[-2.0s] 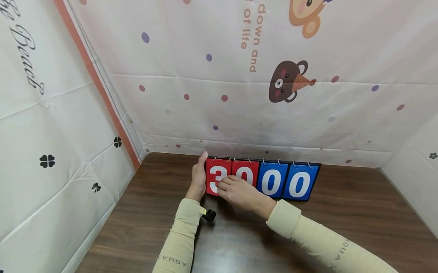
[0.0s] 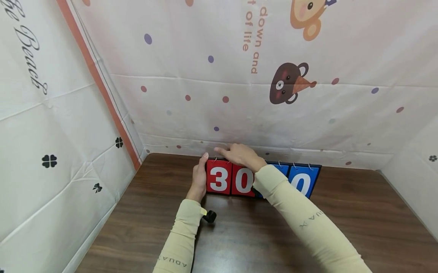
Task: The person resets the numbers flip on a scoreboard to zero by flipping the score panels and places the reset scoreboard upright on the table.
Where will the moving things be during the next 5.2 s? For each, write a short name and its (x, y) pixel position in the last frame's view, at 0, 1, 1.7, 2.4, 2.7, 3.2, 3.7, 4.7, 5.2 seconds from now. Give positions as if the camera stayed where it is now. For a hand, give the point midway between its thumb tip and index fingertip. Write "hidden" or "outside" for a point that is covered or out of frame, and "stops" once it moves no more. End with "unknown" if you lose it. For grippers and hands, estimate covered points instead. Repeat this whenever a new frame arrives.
red score card with white 2 and 3 on reverse: hidden hidden hidden hidden (220, 155) (220, 145) (221, 137) (218, 156) (216, 178)
right hand: (222, 151) (220, 160) (219, 161) (218, 158) (223, 152) (228, 136) (232, 124) (221, 160) (221, 197)

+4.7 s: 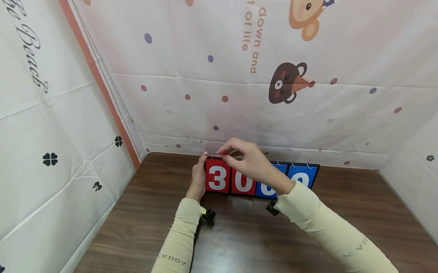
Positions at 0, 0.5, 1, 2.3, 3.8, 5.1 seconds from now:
red score card with white 2 and 3 on reverse: (218, 155) (216, 177) stops
right hand: (221, 158) (221, 195) (224, 202) (223, 197) (221, 150) (216, 156)

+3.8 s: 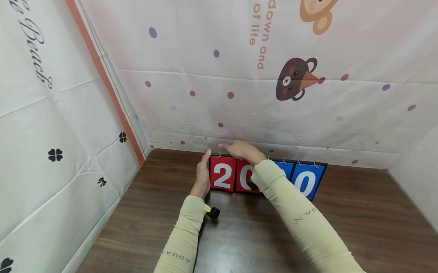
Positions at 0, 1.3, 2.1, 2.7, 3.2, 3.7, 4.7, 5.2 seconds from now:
red score card with white 1 and 2 on reverse: hidden hidden (223, 152) (225, 144) (225, 133) (223, 135) (217, 173) (222, 178)
right hand: (226, 148) (221, 154) (229, 148) (235, 137) (234, 126) (232, 127) (221, 187) (229, 200)

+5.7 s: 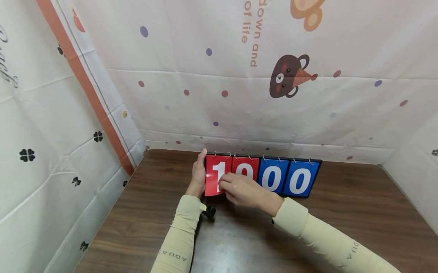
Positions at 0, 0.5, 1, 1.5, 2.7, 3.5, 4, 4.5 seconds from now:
right hand: (222, 195) (222, 194) (221, 193) (222, 194) (224, 145) (219, 149) (216, 153) (215, 152)

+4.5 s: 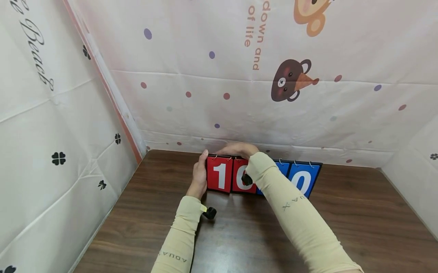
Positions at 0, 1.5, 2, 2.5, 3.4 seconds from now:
red score card with white 0 and 1 on reverse: hidden (219, 136) (218, 138) (217, 162) hidden
right hand: (216, 154) (225, 122) (223, 124) (215, 167) unknown

